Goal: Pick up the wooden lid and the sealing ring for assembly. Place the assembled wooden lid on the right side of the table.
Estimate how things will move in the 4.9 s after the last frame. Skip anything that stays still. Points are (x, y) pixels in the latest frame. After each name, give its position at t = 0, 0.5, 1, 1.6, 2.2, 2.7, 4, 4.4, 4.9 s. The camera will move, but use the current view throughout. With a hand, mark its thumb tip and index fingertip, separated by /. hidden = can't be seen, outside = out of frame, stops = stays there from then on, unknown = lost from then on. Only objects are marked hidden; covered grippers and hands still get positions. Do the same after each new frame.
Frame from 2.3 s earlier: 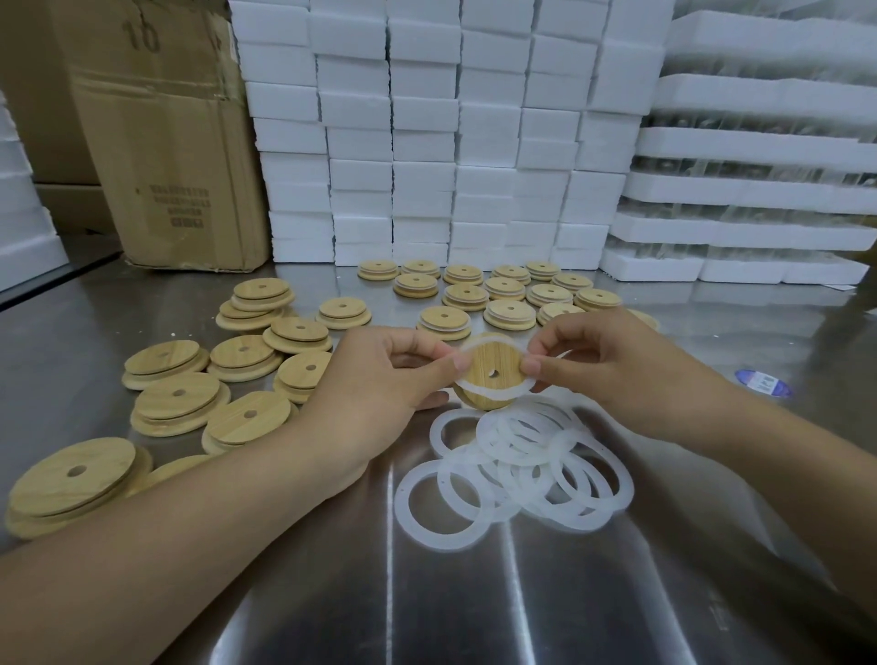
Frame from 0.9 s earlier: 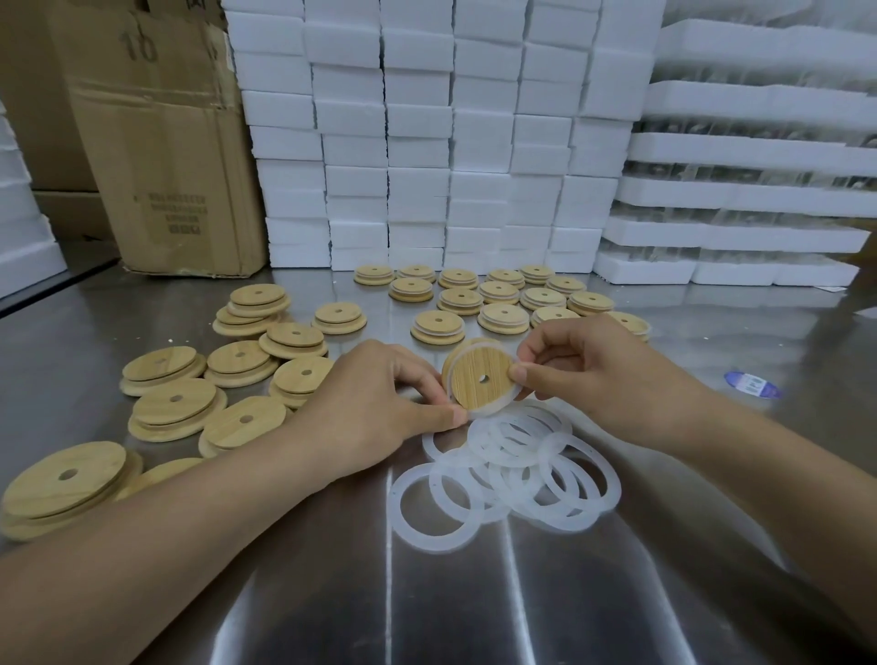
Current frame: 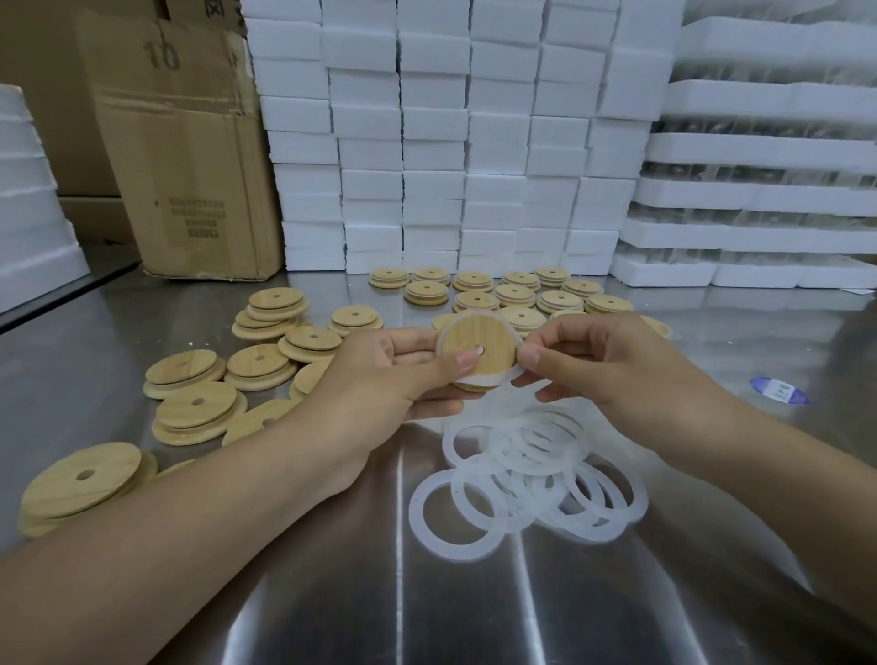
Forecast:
round wooden lid: (480, 351) (479, 348) (473, 335) (458, 379) (614, 330) (568, 362) (495, 341) (484, 341) (484, 341)
translucent sealing ring: (480, 350) (479, 348) (473, 335) (458, 382) (614, 330) (568, 361) (495, 341) (484, 341) (484, 341)
left hand: (474, 355)/(474, 346) (471, 352)/(471, 340) (474, 350)/(470, 336) (470, 350)/(465, 337) (449, 351)/(471, 340) (448, 351)/(472, 344) (498, 312)/(444, 278) (454, 259)/(411, 246) (480, 266)/(434, 262)
right hand: (523, 350)/(519, 366) (511, 363)/(514, 382) (483, 378)/(492, 392) (483, 384)/(493, 355) (630, 325)/(646, 325) (589, 350)/(606, 360) (602, 303)/(648, 280) (577, 288)/(600, 268) (556, 315)/(566, 298)

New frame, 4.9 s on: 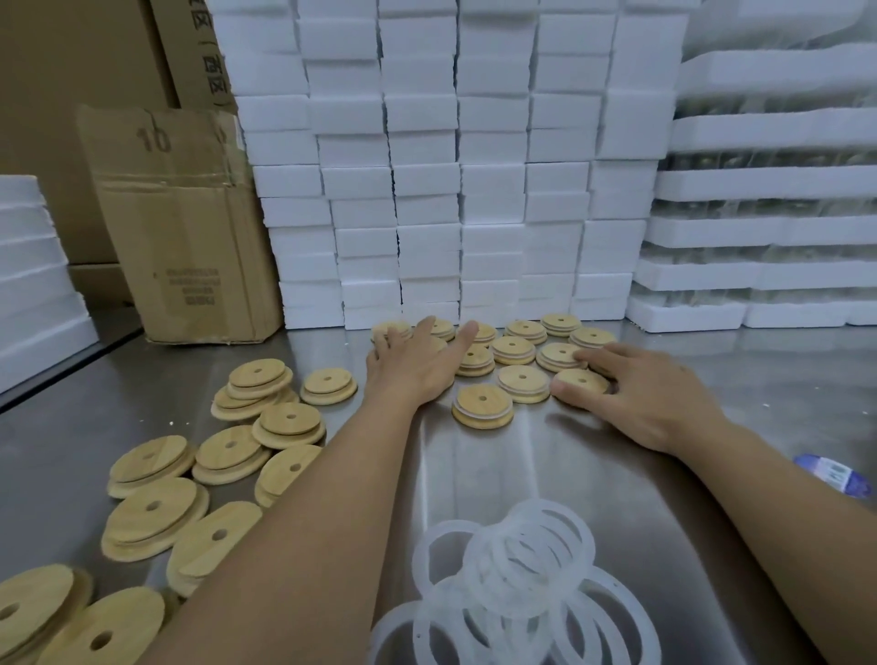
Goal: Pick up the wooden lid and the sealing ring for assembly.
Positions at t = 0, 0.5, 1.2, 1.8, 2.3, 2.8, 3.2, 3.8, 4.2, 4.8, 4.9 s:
round wooden lid: (482, 406) (491, 402) (480, 398) (459, 416) stops
translucent sealing ring: (482, 406) (491, 402) (480, 397) (461, 412) stops
round wooden lid: (259, 377) (259, 377) (259, 377) (258, 377) (347, 458) (384, 476) (419, 515) (441, 519) (424, 495) (404, 488) (400, 489)
translucent sealing ring: hidden hidden hidden hidden hidden (510, 505) (428, 517) (447, 518) (426, 486) (406, 487) (402, 489)
left hand: (474, 325)/(431, 317) (526, 417)/(495, 333) (504, 389)/(488, 338) (278, 380)/(275, 373) (372, 481)/(328, 396) (409, 532)/(386, 434) (456, 517)/(449, 451) (420, 487)/(446, 430) (391, 475)/(415, 426) (367, 462)/(390, 421) (365, 462)/(388, 420)
right hand: (556, 381)/(572, 353) (553, 387)/(573, 352) (590, 376)/(611, 363) (630, 435)/(646, 423) (499, 533)/(475, 515) (475, 499)/(476, 506) (456, 483)/(461, 491) (472, 473)/(473, 487) (471, 471)/(471, 483) (444, 506)/(454, 535) (441, 514)/(449, 539)

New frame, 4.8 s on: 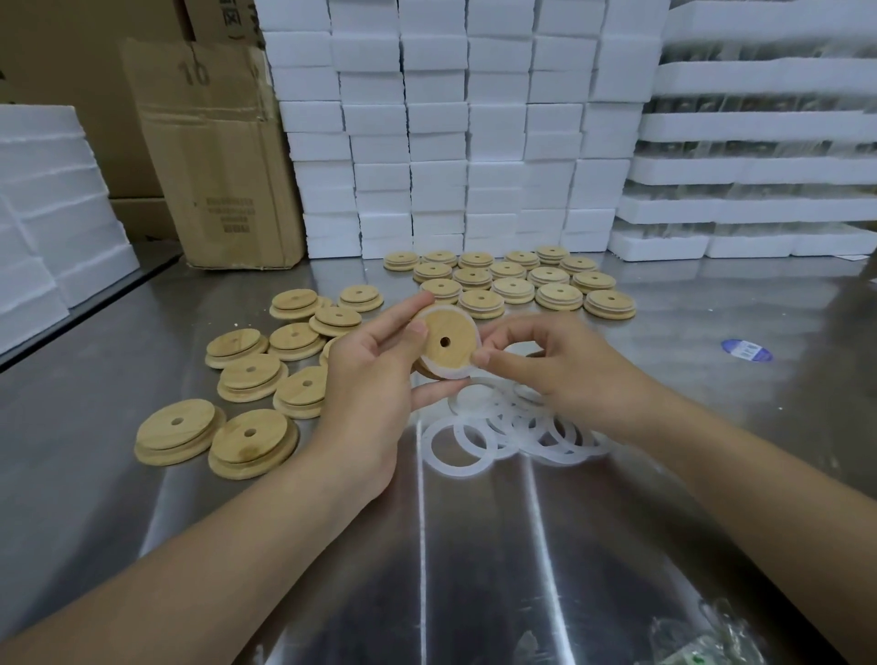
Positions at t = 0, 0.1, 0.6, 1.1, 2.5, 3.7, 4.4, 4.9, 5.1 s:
round wooden lid: (445, 341) (443, 341) (463, 332) (463, 348) (479, 362) (483, 378) stops
translucent sealing ring: (447, 341) (445, 341) (461, 330) (456, 347) (476, 357) (486, 371) stops
left hand: (418, 325)/(434, 298) (417, 324)/(433, 296) (439, 316)/(447, 281) (465, 352)/(461, 322) (472, 360)/(489, 335) (464, 354)/(467, 353) (460, 356)/(463, 362) (456, 357)/(457, 364) (453, 354)/(454, 362)
right hand: (473, 353)/(480, 371) (472, 356)/(477, 372) (473, 337)/(495, 341) (485, 329)/(494, 343) (498, 326)/(498, 336) (504, 352)/(511, 357) (509, 355)/(514, 361) stops

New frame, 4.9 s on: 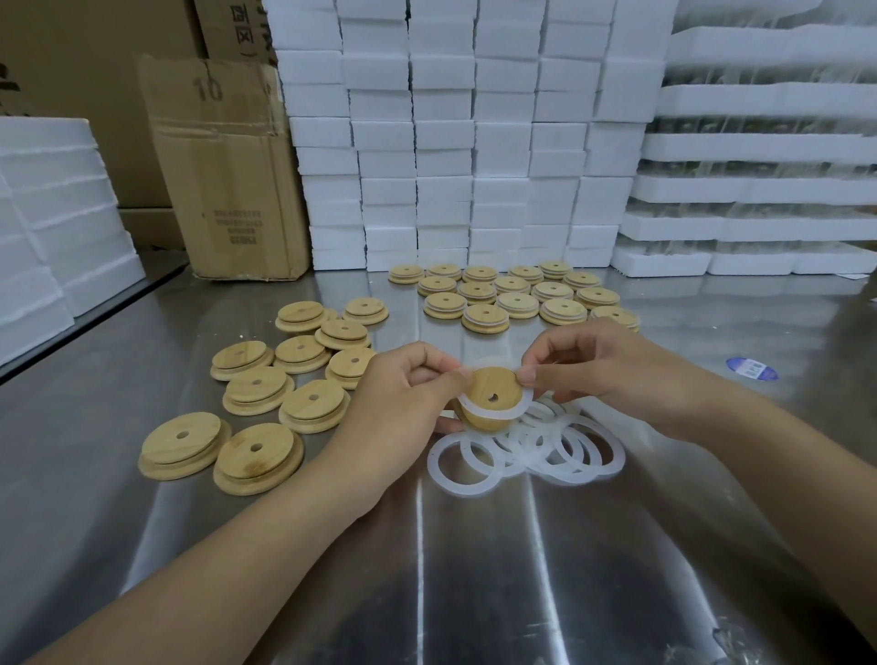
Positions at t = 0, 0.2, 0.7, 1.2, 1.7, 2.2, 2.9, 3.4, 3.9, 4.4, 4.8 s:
round wooden lid: (492, 398) (491, 398) (492, 399) (491, 396) (491, 397) (490, 397) (491, 394) (491, 397) (490, 393) (479, 379) (478, 355)
translucent sealing ring: (495, 389) (493, 389) (494, 388) (493, 383) (494, 386) (492, 396) (492, 392) (495, 400) (493, 395) (479, 379) (478, 355)
left hand: (463, 373)/(464, 380) (461, 370)/(462, 378) (461, 372)/(466, 380) (460, 368)/(463, 374) (460, 378)/(462, 381) (467, 402)/(458, 408) (472, 410)/(458, 413) (472, 425)/(459, 423) (470, 426)/(454, 421) (477, 396)/(479, 380) (469, 362)/(477, 353)
right hand: (519, 373)/(519, 381) (519, 373)/(519, 379) (515, 373)/(517, 382) (514, 372)/(520, 382) (526, 384)/(526, 387) (520, 384)/(525, 392) (521, 384)/(528, 391) (523, 388)/(528, 393) (519, 387)/(527, 397) (509, 363)/(516, 373) (523, 350)/(518, 362)

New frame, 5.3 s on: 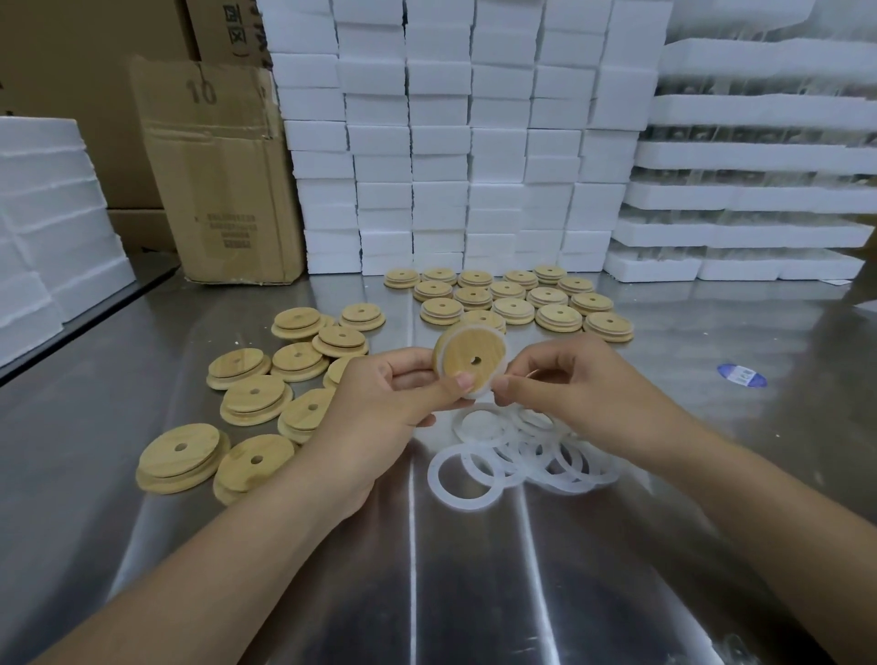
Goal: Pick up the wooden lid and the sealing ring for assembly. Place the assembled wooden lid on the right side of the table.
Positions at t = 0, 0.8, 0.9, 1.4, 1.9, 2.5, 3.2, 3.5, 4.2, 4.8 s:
round wooden lid: (473, 361) (456, 379) (454, 384) (439, 367) (455, 385) (437, 378) (495, 369) (581, 362) (529, 338) (529, 338)
translucent sealing ring: (473, 361) (456, 379) (454, 384) (439, 367) (455, 385) (437, 378) (494, 369) (581, 362) (529, 338) (529, 338)
round wooden lid: (343, 373) (343, 373) (343, 373) (343, 373) (343, 373) (343, 373) (343, 373) (343, 373) (364, 384) (382, 392)
left hand: (471, 374)/(468, 361) (483, 386)/(473, 367) (468, 365)/(472, 370) (443, 337)/(460, 350) (464, 373)/(447, 362) (435, 355)/(432, 338) (440, 349)/(461, 346) (438, 351)/(459, 356) (425, 367)/(452, 361) (389, 387)/(385, 379)
right hand: (491, 373)/(500, 399) (480, 380)/(489, 400) (476, 389)/(485, 408) (467, 390)/(474, 401) (472, 381)/(474, 353) (466, 399)/(476, 409) (481, 402)/(490, 337) (567, 362)/(593, 374) (565, 370)/(576, 333) (547, 385)/(534, 386)

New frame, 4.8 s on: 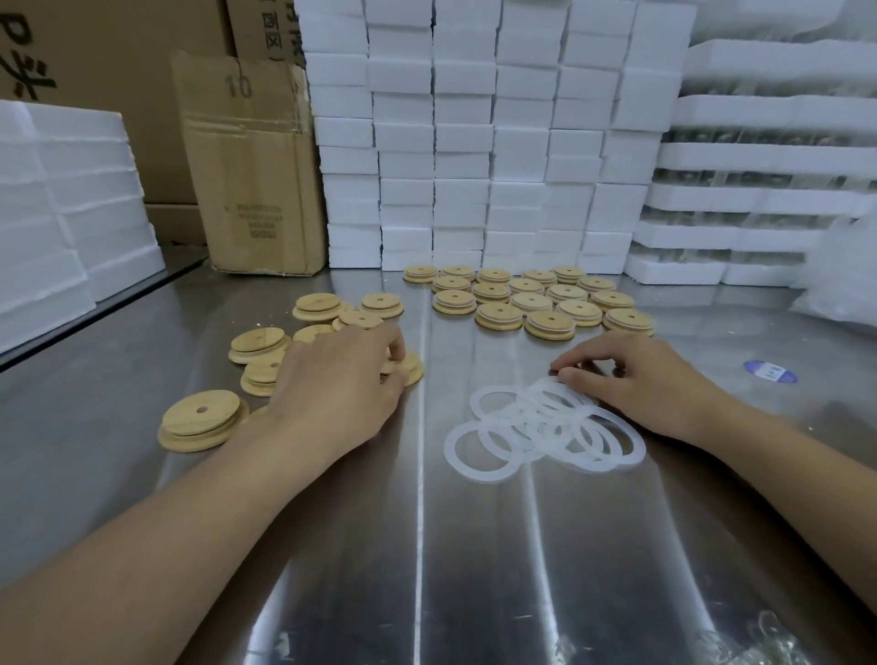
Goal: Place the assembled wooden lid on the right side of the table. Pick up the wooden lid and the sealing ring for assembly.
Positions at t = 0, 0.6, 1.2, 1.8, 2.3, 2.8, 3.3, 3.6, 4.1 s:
round wooden lid: (400, 367) (436, 349) (477, 356) (491, 384) (495, 387) (488, 381) (485, 380) (483, 366) (486, 344)
translucent sealing ring: (562, 394) (554, 316) (486, 361) (497, 386) (496, 385) (490, 373) (486, 373) (482, 362) (486, 341)
left hand: (407, 365)/(403, 357) (469, 370)/(437, 320) (499, 376)/(500, 322) (479, 363)/(508, 343) (477, 362)/(502, 342) (463, 358)/(491, 339) (468, 364)/(485, 331) (470, 355)/(483, 328) (470, 349)/(469, 322)
right hand: (566, 372)/(553, 373) (571, 311)/(569, 311) (501, 349)/(500, 326) (508, 356)/(508, 343) (506, 355)/(508, 343) (514, 367)/(521, 357) (513, 392)/(515, 361) (510, 380)/(510, 343) (518, 344)/(517, 309)

